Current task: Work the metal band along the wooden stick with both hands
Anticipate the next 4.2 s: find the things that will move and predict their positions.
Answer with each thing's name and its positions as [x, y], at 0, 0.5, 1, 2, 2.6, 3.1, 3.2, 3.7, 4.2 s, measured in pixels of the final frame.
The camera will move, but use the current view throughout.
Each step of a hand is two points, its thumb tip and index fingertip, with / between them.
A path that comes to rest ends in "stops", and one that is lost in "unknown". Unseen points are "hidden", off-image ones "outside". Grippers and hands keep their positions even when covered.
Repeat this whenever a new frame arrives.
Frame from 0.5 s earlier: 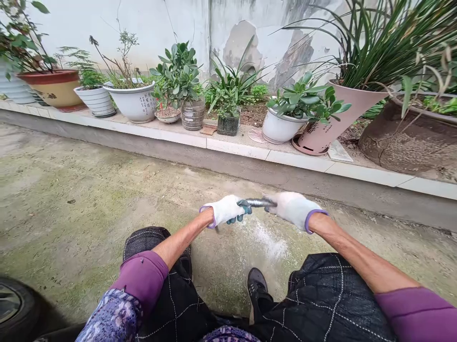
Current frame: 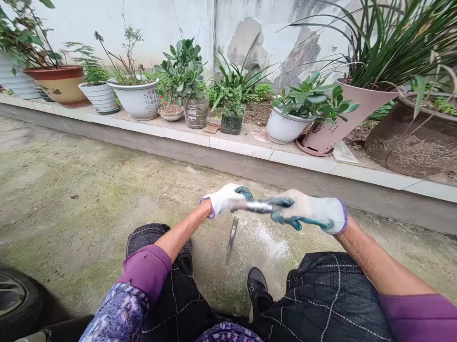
wooden stick wrapped with metal band: [257, 206] [263, 189] [262, 197] [259, 215] [254, 206] [263, 172] [262, 170] [256, 170] [260, 220]
short wooden peg with metal band: [232, 238] [226, 243] [220, 248] [222, 230] [231, 215] [224, 218] [225, 221] [226, 228] [219, 237]
left hand: [246, 201]/[251, 204] [249, 202]/[254, 204] [242, 209]/[248, 210] [246, 210]/[250, 210] [243, 195]/[246, 196] [248, 182]/[250, 183] [249, 180]/[250, 181] [241, 188]/[245, 188] [245, 221]/[249, 217]
right hand: [271, 218]/[264, 214] [273, 198]/[271, 196] unknown

